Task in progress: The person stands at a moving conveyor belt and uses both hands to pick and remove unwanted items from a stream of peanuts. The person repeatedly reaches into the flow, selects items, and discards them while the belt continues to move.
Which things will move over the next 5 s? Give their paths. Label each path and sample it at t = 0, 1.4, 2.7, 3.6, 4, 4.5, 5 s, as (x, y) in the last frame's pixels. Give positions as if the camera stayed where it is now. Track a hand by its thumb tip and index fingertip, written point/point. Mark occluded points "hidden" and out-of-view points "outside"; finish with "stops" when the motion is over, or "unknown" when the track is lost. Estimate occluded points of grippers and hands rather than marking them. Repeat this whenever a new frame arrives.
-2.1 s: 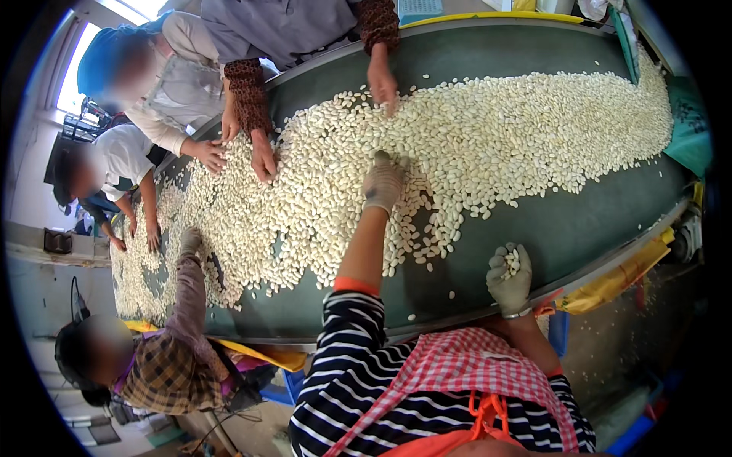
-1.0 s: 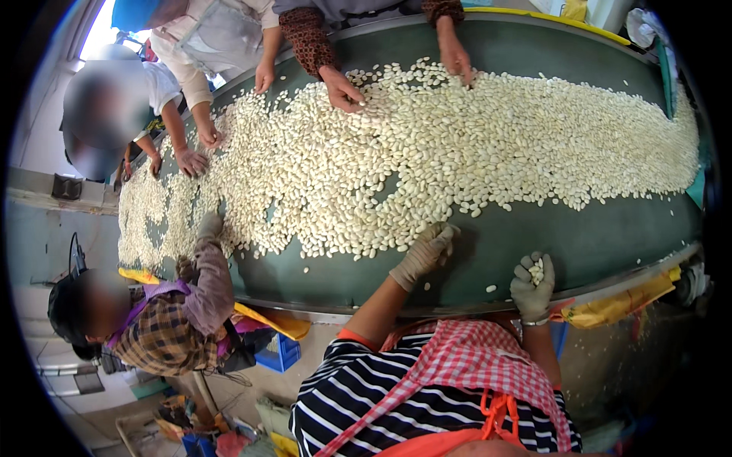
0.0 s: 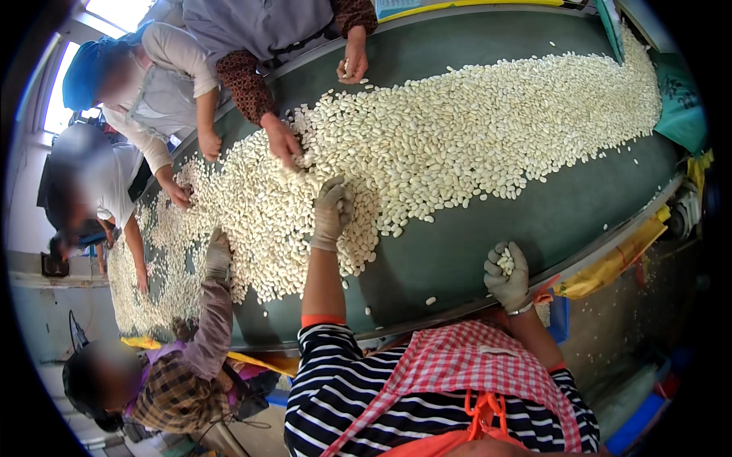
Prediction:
handful of pale peanuts: (506, 263) (545, 243) hidden hidden hidden hidden hidden
left hand: (339, 181)/(349, 179) (474, 198)/(467, 189) (450, 204)/(451, 199) (493, 261)/(485, 253) (513, 249)/(503, 241) (526, 246)/(514, 237) (540, 240)/(534, 229)
right hand: (512, 243)/(503, 249) (549, 224)/(542, 230) (608, 208)/(606, 203) (520, 125)/(513, 113) (536, 124)/(536, 122) (497, 128)/(490, 126) (579, 96)/(572, 87)

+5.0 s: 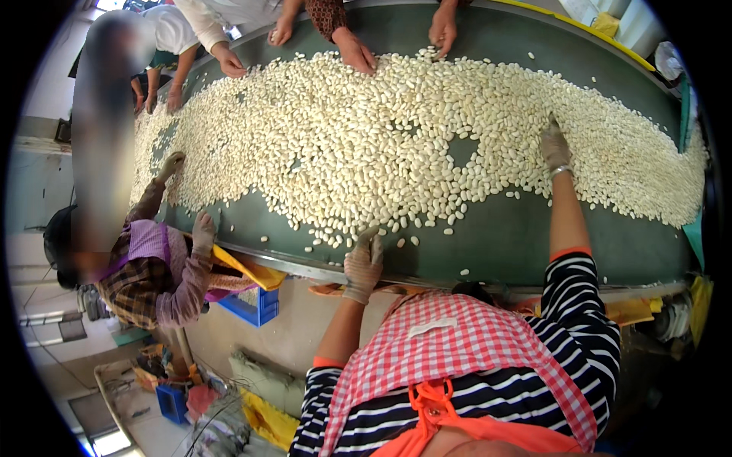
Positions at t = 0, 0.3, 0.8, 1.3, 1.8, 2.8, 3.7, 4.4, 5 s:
handful of pale peanuts: hidden hidden hidden (483, 274) (490, 265) (539, 272) (567, 273) (579, 269) (605, 278)
left hand: (377, 244)/(374, 230) (400, 242)/(393, 233) (416, 234)/(408, 231) (476, 247)/(491, 264) (489, 239)/(497, 260) (542, 246)/(538, 279) (568, 247)/(573, 268) (579, 246)/(585, 259) (610, 253)/(607, 281)
right hand: (546, 130)/(545, 118) (492, 149)/(485, 137) (522, 194)/(520, 191) (471, 180)/(476, 177) (561, 169)/(566, 152) (587, 155)/(584, 154) (571, 200)/(567, 195) (626, 178)/(631, 163) (556, 211)/(552, 205)

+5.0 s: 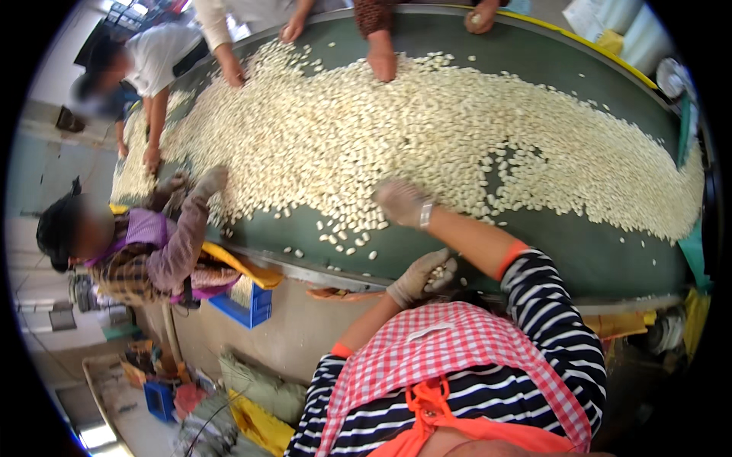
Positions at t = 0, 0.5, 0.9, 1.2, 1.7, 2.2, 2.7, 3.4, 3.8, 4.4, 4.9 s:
handful of pale peanuts: (436, 275) (456, 279) (467, 281) (474, 273) (492, 275) (511, 279) (532, 280) (554, 282) (559, 282) (574, 284) (586, 283)
left hand: (444, 246)/(442, 279) (467, 253)/(466, 279) (474, 254)/(480, 274) (476, 246)/(488, 260) (496, 251)/(504, 270) (514, 255)/(521, 271) (536, 256)/(541, 278) (558, 259)/(561, 280) (562, 261)/(566, 279) (577, 262)/(582, 276) (588, 262)/(590, 283)
right hand: (392, 200)/(390, 195) (441, 203)/(440, 205) (489, 213)/(489, 207) (526, 213)/(527, 201) (543, 189)/(546, 173) (549, 171)/(551, 153) (527, 214)/(525, 210) (531, 180)/(527, 171) (553, 161)/(549, 153) (606, 196)/(599, 203) (598, 178)/(588, 172)

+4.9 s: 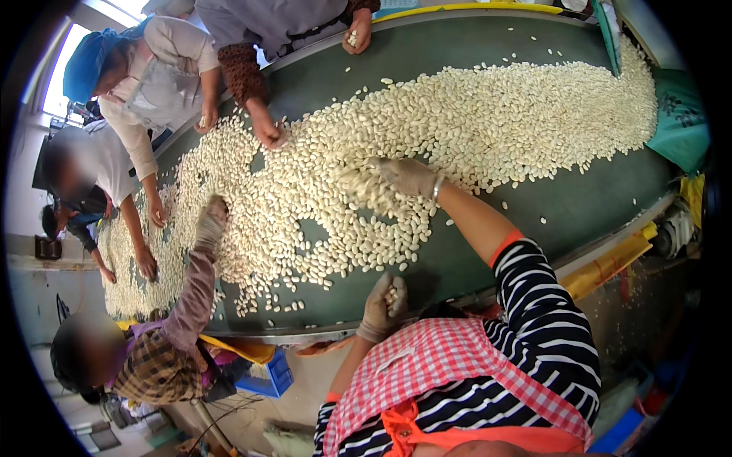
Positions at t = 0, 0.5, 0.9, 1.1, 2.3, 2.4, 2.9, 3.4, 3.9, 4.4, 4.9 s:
handful of pale peanuts: (391, 296) (414, 291) (429, 287) (435, 284) (471, 270) (475, 270) (498, 265) (514, 260) (531, 254) (548, 247) (564, 241)
left hand: (386, 273)/(399, 294) (407, 267)/(423, 285) (423, 264)/(442, 276) (425, 261)/(443, 264) (460, 253)/(477, 259) (465, 252)/(483, 257) (488, 243)/(506, 256) (504, 239)/(521, 251) (521, 233)/(538, 244) (539, 224)/(555, 239) (557, 220)/(570, 236)
right hand: (386, 171)/(380, 170) (443, 203)/(446, 194) (494, 144)/(491, 134) (452, 190)/(439, 176) (482, 197)/(473, 174) (498, 167)/(495, 143) (525, 167)/(520, 155) (479, 157)/(479, 157) (531, 146)/(533, 153) (522, 129)/(517, 120) (483, 204)/(470, 195)

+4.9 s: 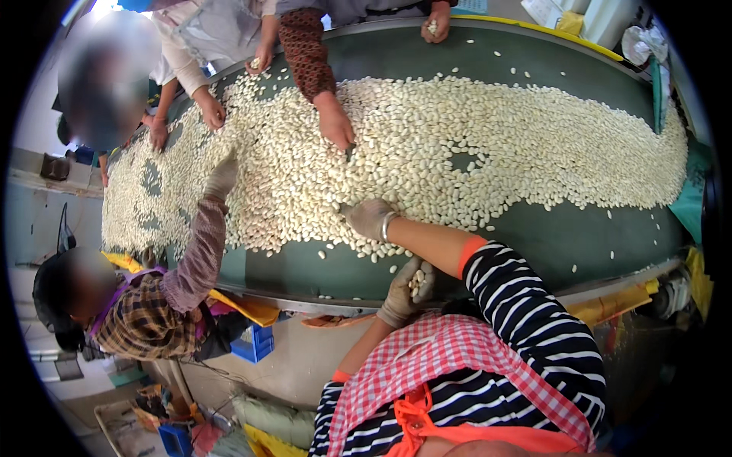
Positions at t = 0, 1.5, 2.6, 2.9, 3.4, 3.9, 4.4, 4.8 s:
handful of pale peanuts: (416, 281) (474, 280) (513, 277) (525, 276) (541, 275) (548, 271) (562, 270) (575, 268)
left hand: (415, 256)/(427, 279) (470, 258)/(485, 270) (511, 253)/(521, 272) (521, 252)/(536, 266) (537, 252)/(549, 264) (542, 249)/(554, 256) (556, 247)/(570, 256) (570, 247)/(582, 254)
right hand: (361, 219)/(354, 208) (539, 153)/(531, 152) (545, 203)/(544, 199) (560, 150)/(560, 152) (583, 160)/(577, 160) (554, 199)/(547, 188) (611, 185)/(612, 183) (590, 197)/(589, 196)

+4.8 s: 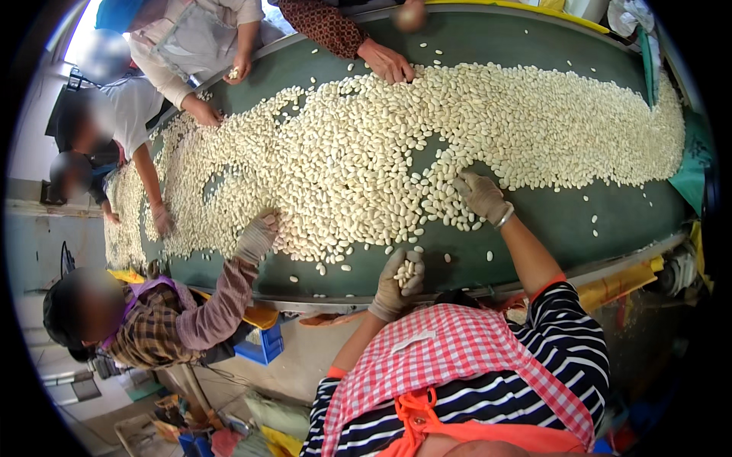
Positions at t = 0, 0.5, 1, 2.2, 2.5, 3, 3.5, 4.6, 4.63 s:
handful of pale peanuts: (405, 273) (427, 271) (441, 270) (492, 264) (505, 263) (522, 260) (526, 259) (568, 251) (569, 251)
left hand: (398, 249)/(417, 257) (420, 248)/(438, 258) (434, 249)/(452, 257) (485, 243)/(501, 255) (500, 240)/(515, 250) (516, 239)/(532, 251) (512, 233)/(528, 236) (560, 231)/(575, 239) (560, 231)/(575, 239)
right hand: (457, 185)/(463, 183) (434, 193)/(435, 191) (471, 180)/(464, 175) (533, 169)/(527, 153) (579, 188)/(576, 170) (500, 152)/(500, 153) (525, 230)/(521, 227) (592, 188)/(589, 184) (592, 187)/(589, 183)

